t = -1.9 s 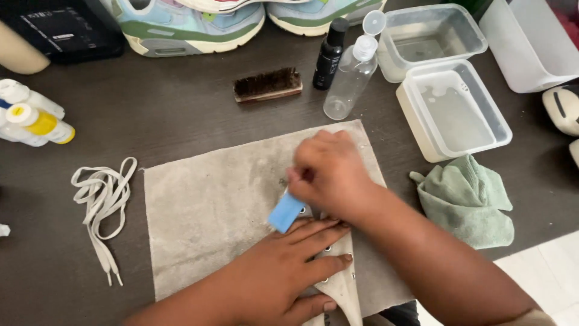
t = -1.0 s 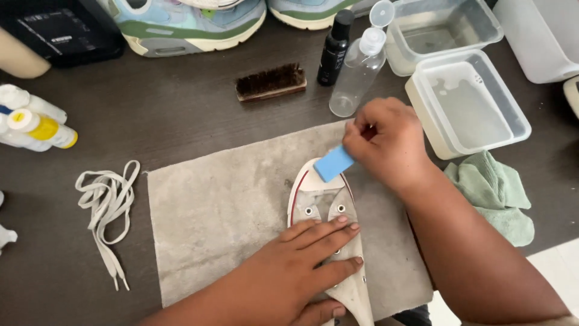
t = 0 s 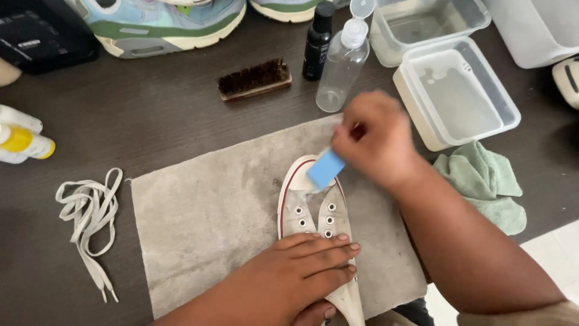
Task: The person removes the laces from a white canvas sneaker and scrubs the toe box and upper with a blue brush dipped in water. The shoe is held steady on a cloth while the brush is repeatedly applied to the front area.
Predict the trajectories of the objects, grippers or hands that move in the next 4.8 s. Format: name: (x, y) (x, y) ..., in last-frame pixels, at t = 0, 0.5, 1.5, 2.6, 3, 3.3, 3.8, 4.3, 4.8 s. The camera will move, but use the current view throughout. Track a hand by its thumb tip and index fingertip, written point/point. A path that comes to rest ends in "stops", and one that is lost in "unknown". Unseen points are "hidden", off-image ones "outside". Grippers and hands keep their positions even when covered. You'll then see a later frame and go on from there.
blue scrub brush: (327, 168) (312, 211) (315, 199) (307, 212) (310, 206) (315, 204) (325, 175) (322, 203) (331, 164)
left hand: (336, 307)/(352, 275) (332, 317)/(360, 281) (330, 294)/(354, 285) (324, 294)/(353, 283) (328, 295)/(351, 287) (323, 306)/(349, 285) (324, 312)/(350, 284) (324, 296)/(349, 285) (321, 316)/(349, 284)
right hand: (335, 132)/(345, 143) (317, 151)/(332, 164) (324, 147)/(333, 157) (311, 158)/(326, 169) (306, 160)/(320, 171) (314, 156)/(328, 162) (336, 137)/(345, 144) (325, 154)/(335, 160) (340, 130)/(352, 139)

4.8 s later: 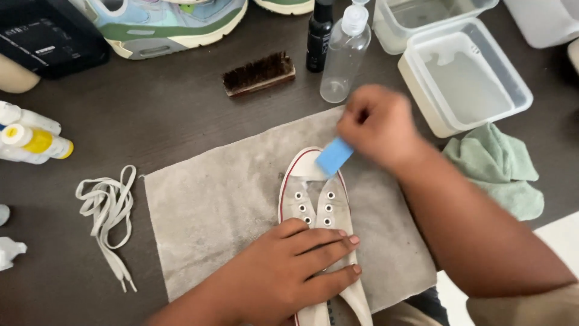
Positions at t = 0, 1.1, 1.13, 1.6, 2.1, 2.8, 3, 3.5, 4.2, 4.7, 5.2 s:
blue scrub brush: (335, 156) (306, 180) (299, 192) (309, 172) (307, 167) (301, 169) (314, 157) (294, 172) (295, 172) (297, 179) (317, 152)
left hand: (326, 302)/(354, 271) (322, 302)/(351, 275) (323, 299)/(350, 277) (320, 305)/(350, 277) (315, 313)/(351, 277) (314, 316)/(351, 278) (317, 311)/(350, 275) (318, 322)/(350, 278) (321, 323)/(352, 279) (322, 321)/(353, 280) (316, 322)/(353, 279)
right hand: (343, 122)/(354, 130) (326, 134)/(334, 142) (315, 144)/(329, 152) (316, 131)/(332, 141) (315, 117)/(345, 140) (314, 117)/(339, 139) (318, 116)/(339, 135) (307, 121)/(330, 141) (307, 123)/(330, 141) (298, 131)/(327, 146) (328, 113)/(347, 131)

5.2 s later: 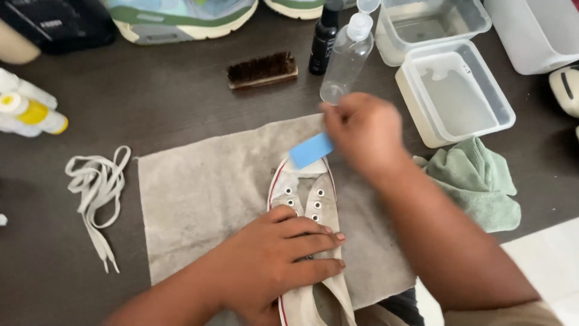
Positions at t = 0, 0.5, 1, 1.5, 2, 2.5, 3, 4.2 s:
blue scrub brush: (312, 149) (275, 190) (315, 152) (281, 191) (317, 150) (292, 186) (317, 160) (298, 192)
right hand: (325, 112)/(342, 131) (284, 137)/(308, 153) (323, 114)/(343, 132) (290, 138)/(313, 154) (325, 112)/(343, 130) (307, 131)/(326, 146) (324, 119)/(340, 136) (307, 134)/(330, 151)

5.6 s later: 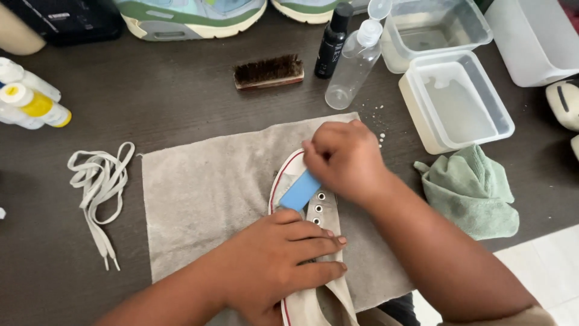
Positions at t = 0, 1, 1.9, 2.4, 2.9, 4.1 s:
blue scrub brush: (301, 190) (288, 189) (312, 153) (292, 178) (316, 148) (293, 179)
right hand: (316, 136)/(335, 155) (306, 135)/(322, 153) (332, 115)/(347, 134) (305, 131)/(321, 149) (334, 113)/(350, 133) (309, 133)/(323, 149)

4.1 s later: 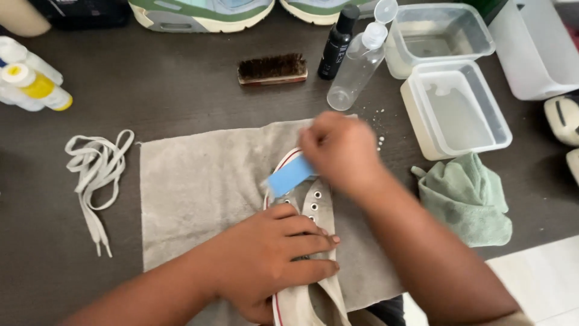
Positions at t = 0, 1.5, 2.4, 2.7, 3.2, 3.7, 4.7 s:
blue scrub brush: (291, 176) (321, 151) (293, 172) (278, 181) (324, 144) (270, 192) (281, 183)
left hand: (289, 313)/(332, 270) (290, 312)/(329, 272) (289, 312)/(329, 274) (288, 310)/(328, 274) (294, 306)/(330, 271) stops
right hand: (310, 131)/(323, 148) (334, 117)/(342, 133) (311, 130)/(323, 143) (302, 133)/(316, 150) (337, 113)/(350, 132) (300, 137)/(308, 151) (312, 131)/(325, 147)

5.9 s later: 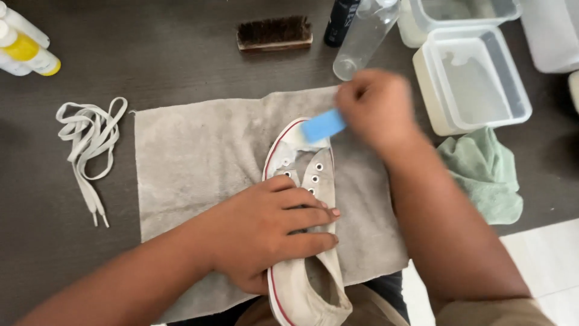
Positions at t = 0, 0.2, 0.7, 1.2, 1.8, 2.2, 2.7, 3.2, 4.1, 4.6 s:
blue scrub brush: (324, 126) (289, 163) (325, 125) (305, 148) (338, 122) (327, 134) (302, 169) (335, 127) (318, 146) (326, 132)
left hand: (295, 278)/(329, 245) (298, 279)/(330, 245) (296, 274)/(329, 243) (295, 272)/(330, 242) (298, 271)/(331, 244) (298, 275)/(331, 243) (306, 278)/(333, 244) (306, 278)/(333, 245) (306, 275)/(336, 244) (302, 280)/(333, 246)
right hand: (342, 95)/(349, 111) (321, 105)/(326, 119) (344, 91)/(348, 107) (332, 101)/(339, 115) (353, 91)/(363, 106) (347, 97)/(356, 112) (321, 117)/(337, 130) (356, 94)/(368, 108) (336, 102)/(352, 117) (350, 95)/(360, 110)

